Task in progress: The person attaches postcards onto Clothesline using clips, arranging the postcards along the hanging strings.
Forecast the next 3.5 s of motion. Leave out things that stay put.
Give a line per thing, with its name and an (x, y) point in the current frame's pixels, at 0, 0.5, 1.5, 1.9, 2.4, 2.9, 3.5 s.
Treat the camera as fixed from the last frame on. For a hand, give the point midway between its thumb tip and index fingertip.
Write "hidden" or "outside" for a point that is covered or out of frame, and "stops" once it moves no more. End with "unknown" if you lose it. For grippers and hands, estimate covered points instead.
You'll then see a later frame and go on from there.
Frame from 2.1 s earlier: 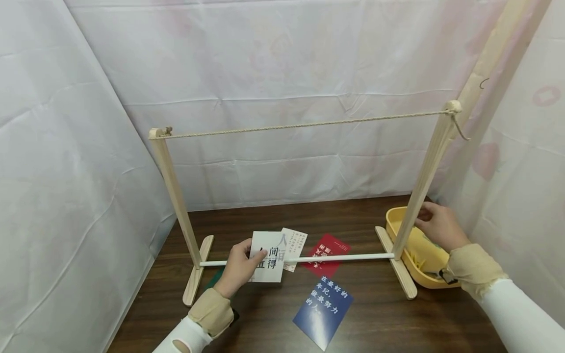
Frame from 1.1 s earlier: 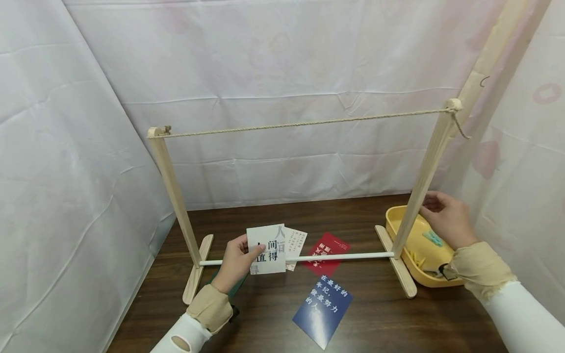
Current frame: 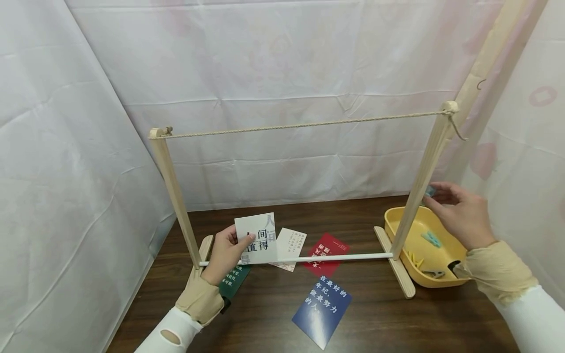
white postcard with large black characters: (256, 238) (252, 234) (242, 228) (237, 224) (232, 218) (224, 212) (217, 205)
light blue clothespin: (430, 192) (435, 191) (431, 190) (421, 191) (401, 193) (386, 192) (365, 192)
left hand: (252, 234) (247, 231) (236, 223) (231, 219) (225, 214) (218, 209) (208, 201)
right hand: (428, 192) (437, 189) (431, 192) (421, 193) (397, 193) (384, 195) (367, 194)

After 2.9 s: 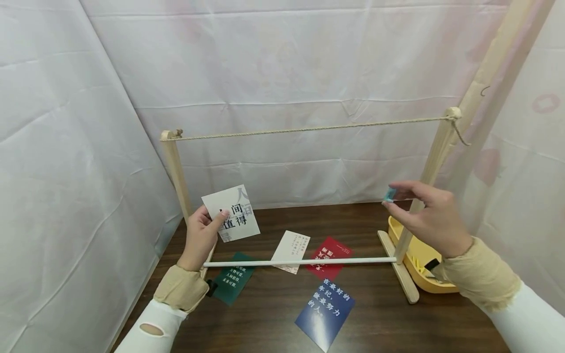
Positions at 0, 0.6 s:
light blue clothespin: (390, 195) (369, 194)
left hand: (224, 209) (215, 202)
right hand: (388, 198) (371, 197)

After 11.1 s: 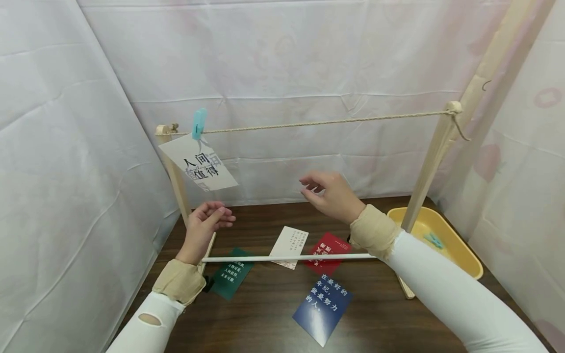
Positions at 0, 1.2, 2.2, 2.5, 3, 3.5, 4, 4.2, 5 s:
dark green postcard: (232, 274) (232, 274) (232, 274) (232, 274) (234, 272) (236, 271) (244, 273) (251, 278) (267, 283)
left hand: (222, 208) (233, 235) (233, 260) (235, 268) (234, 280) (236, 282) (242, 289) (247, 294) (261, 302)
right hand: (300, 188) (322, 206) (343, 217) (347, 220) (356, 226) (362, 230) (372, 234) (377, 237) (403, 238)

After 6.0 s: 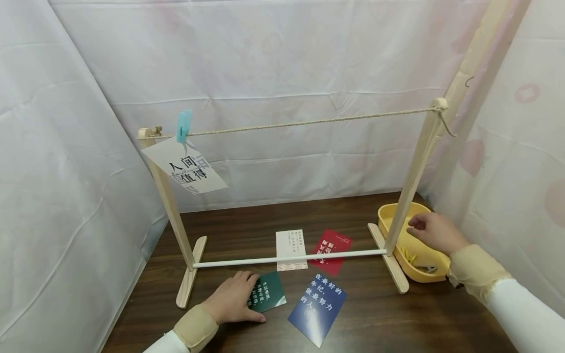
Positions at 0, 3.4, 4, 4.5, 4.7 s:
dark green postcard: (264, 292) (253, 297) (256, 269) (250, 250) (249, 248)
left hand: (262, 300) (257, 295) (255, 266) (246, 246) (245, 244)

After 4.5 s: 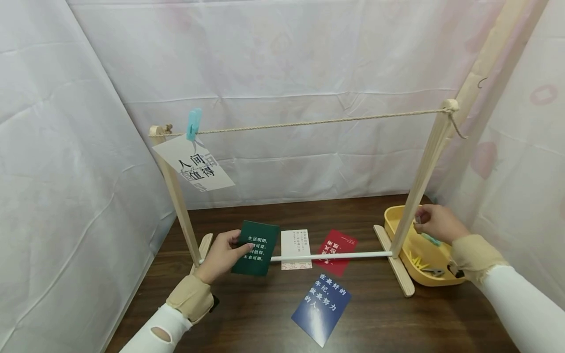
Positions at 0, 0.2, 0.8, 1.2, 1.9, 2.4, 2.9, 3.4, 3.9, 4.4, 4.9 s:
dark green postcard: (255, 248) (254, 246) (255, 239) (255, 233) (253, 225) (252, 220) (253, 214) (253, 211) (253, 207) (254, 201) (254, 192)
gray clothespin: hidden hidden (427, 219) (427, 217) (427, 214) (415, 212) (400, 212) (387, 213) (380, 211) (372, 210) (365, 207)
left hand: (251, 244) (251, 242) (250, 235) (251, 231) (247, 221) (246, 216) (246, 211) (247, 208) (247, 204) (247, 198) (247, 189)
right hand: (416, 224) (420, 223) (426, 222) (429, 218) (429, 216) (418, 216) (402, 216) (391, 216) (382, 216) (373, 216) (366, 212)

